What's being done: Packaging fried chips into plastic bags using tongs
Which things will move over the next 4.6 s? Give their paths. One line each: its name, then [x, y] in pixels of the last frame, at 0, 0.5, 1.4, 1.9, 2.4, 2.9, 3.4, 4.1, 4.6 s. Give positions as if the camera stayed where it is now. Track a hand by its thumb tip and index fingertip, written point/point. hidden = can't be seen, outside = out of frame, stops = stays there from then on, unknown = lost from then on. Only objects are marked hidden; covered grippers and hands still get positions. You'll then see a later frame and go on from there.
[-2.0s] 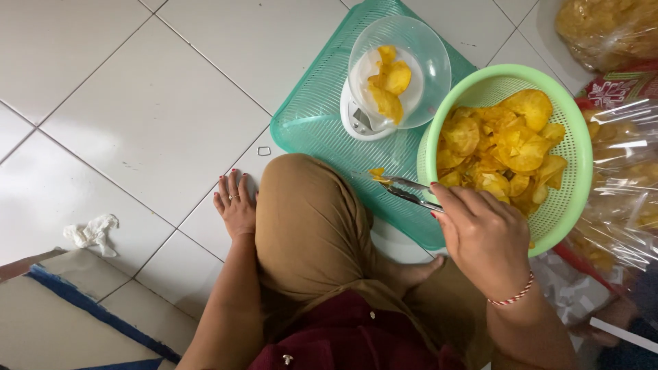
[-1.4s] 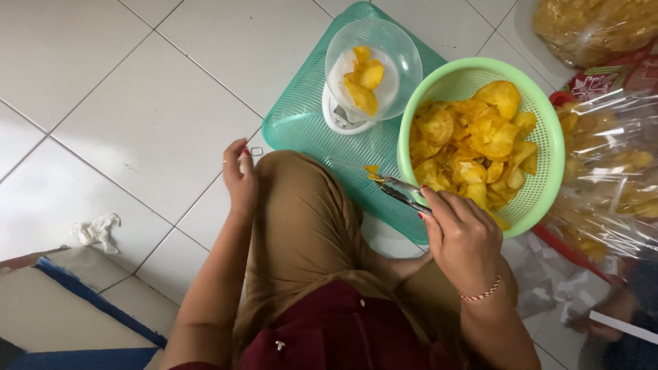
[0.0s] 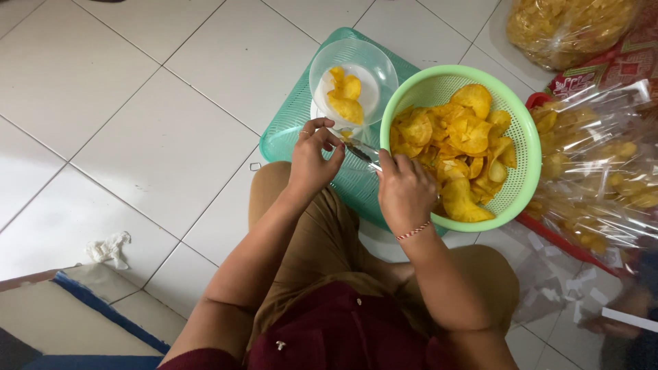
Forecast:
metal tongs: [370, 158] [409, 216] [398, 253] [403, 266] [500, 189] [529, 188] [465, 165] [490, 130] [444, 152]
clear plastic bag with chips: [344, 113] [346, 116] [352, 95] [346, 111] stops
left hand: [340, 149]/[337, 147] [337, 153]/[324, 133] [347, 104]/[346, 113] [240, 170]/[246, 172] [251, 181]/[255, 174] [306, 183]/[315, 180] [312, 185]/[317, 183] stops
right hand: [380, 173]/[383, 151] [400, 239]/[416, 200] [403, 263]/[397, 244] [414, 271]/[395, 257] [509, 204]/[513, 184] [533, 204]/[548, 191] [472, 185]/[480, 164] [491, 149]/[510, 147] [451, 157]/[450, 151]

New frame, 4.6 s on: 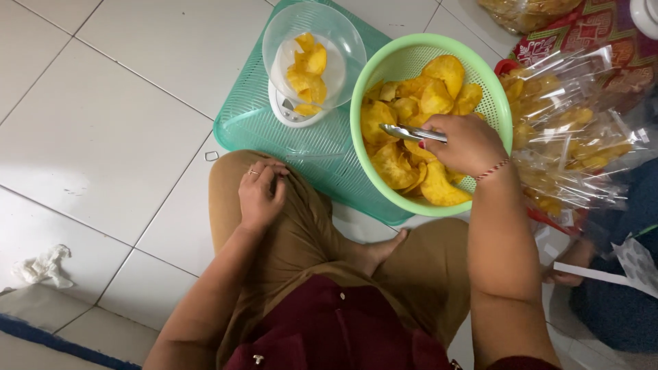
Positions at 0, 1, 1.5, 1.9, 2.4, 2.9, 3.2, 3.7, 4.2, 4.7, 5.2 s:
metal tongs: [419, 135] [440, 88] [417, 77] [409, 102] [407, 94] [420, 84] [417, 86] [415, 79] [417, 84] [414, 90] [428, 147]
right hand: [427, 140]/[425, 133] [445, 96]/[458, 104] [422, 87]/[439, 74] [416, 98]/[420, 99] [420, 104]/[427, 91] [422, 95]/[436, 94] [424, 87]/[436, 93] [422, 76]/[449, 96] [420, 84]/[443, 105] [423, 96]/[426, 96] [436, 160]/[432, 138]

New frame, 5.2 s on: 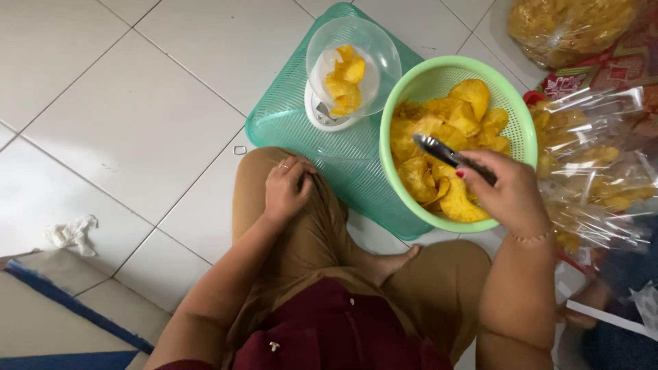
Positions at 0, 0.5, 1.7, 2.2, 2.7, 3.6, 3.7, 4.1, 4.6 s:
metal tongs: [455, 159] [381, 172] [385, 148] [378, 131] [425, 206] [493, 232] [510, 229] [519, 243] [628, 297]
clear plastic bag with chips: [344, 98] [341, 101] [346, 100] [346, 95] [347, 104] [446, 158] [446, 183] [466, 221] [553, 263]
tiny yellow chip fragment: hidden [346, 162] [354, 135] hidden hidden hidden hidden hidden hidden
left hand: [305, 175]/[312, 173] [315, 163]/[315, 159] [340, 136]/[341, 134] [351, 133]/[351, 132] [317, 150]/[331, 126] [449, 141]/[445, 137] [459, 180]/[458, 174] [455, 222]/[456, 216] [413, 237]/[421, 231]
right hand: [462, 172]/[460, 151] [390, 184]/[392, 171] [400, 155]/[397, 149] [389, 147]/[394, 129] [424, 229]/[445, 191] [462, 258]/[470, 203] [456, 242]/[483, 197] [468, 246]/[493, 215] [582, 280]/[606, 266]

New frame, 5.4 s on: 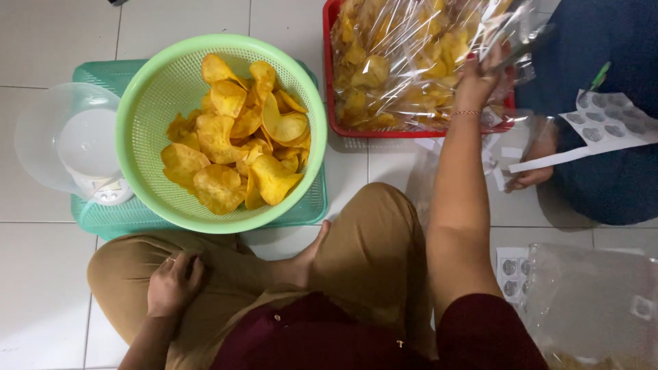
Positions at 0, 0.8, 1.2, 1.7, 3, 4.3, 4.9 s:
metal tongs: [506, 43] [469, 222] [474, 221] [479, 212] [418, 224] [286, 312] [279, 344]
empty clear plastic bag: hidden [450, 191] [450, 191] [456, 190] [377, 203] [185, 289] [203, 310]
left hand: [197, 261]/[197, 257] [203, 258]/[202, 258] [207, 259]/[203, 259] [207, 262]/[200, 264] [269, 328]/[278, 293] [236, 310]/[230, 317] [246, 305]/[236, 321]
right hand: [471, 60]/[497, 43] [448, 229]/[456, 238] [444, 225]/[462, 234] [453, 227]/[467, 229] [374, 227]/[388, 223] [252, 325]/[265, 298] [248, 327]/[249, 313]

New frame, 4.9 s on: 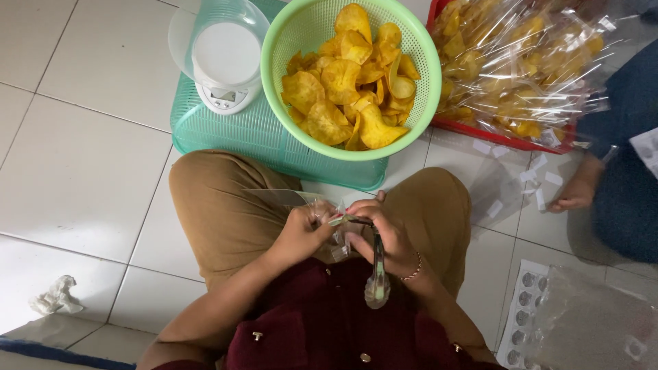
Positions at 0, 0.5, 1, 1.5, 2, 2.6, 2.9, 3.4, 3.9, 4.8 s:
metal tongs: [376, 252] [379, 250] [387, 236] [375, 253] [375, 250] [372, 233] [362, 252] [364, 242] [379, 267] [374, 207]
empty clear plastic bag: [306, 211] [309, 212] [307, 214] [299, 205] [330, 220] [327, 209] [308, 212] [314, 204] [325, 202] [294, 205]
left hand: [341, 218]/[326, 231] [343, 218]/[329, 234] [346, 224]/[331, 237] [353, 244]/[343, 234] [356, 251]/[339, 220] [343, 227]/[334, 223] [343, 228]/[332, 230] [350, 230]/[336, 236] [308, 192]/[324, 175] [279, 192]/[267, 144]
right hand: [348, 233]/[355, 219] [347, 232]/[357, 216] [361, 222]/[363, 212] [356, 222]/[358, 215] [351, 225]/[356, 215] [351, 225]/[359, 210] [350, 218]/[352, 210] [355, 212]/[357, 205] [365, 233]/[357, 223] [341, 215]/[351, 200]

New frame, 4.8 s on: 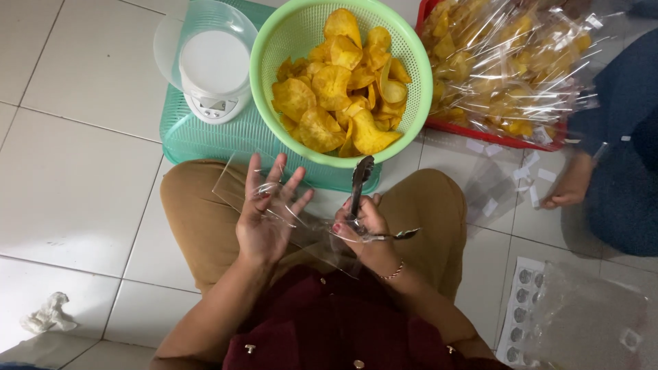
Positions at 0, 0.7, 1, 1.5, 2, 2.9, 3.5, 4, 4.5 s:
metal tongs: [368, 214] [368, 261] [362, 287] [386, 200] [405, 196] [394, 184] [351, 195] [351, 242] [350, 232]
empty clear plastic bag: [288, 214] [295, 213] [301, 217] [288, 203] [307, 201] [296, 180] [291, 190] [289, 189] [295, 194]
left hand: [272, 202]/[258, 154] [279, 207]/[261, 159] [279, 207]/[259, 164] [322, 233]/[271, 164] [319, 202]/[281, 153] [311, 189]/[294, 138] [278, 180]/[266, 131] [291, 188]/[278, 149] [291, 182]/[281, 155]
right hand: [335, 223]/[345, 207] [340, 224]/[360, 209] [349, 230]/[366, 230] [354, 212]/[359, 198] [363, 200]/[378, 182] [356, 182]/[370, 166] [323, 206]/[330, 191] [326, 210]/[335, 201] [329, 205]/[338, 194]

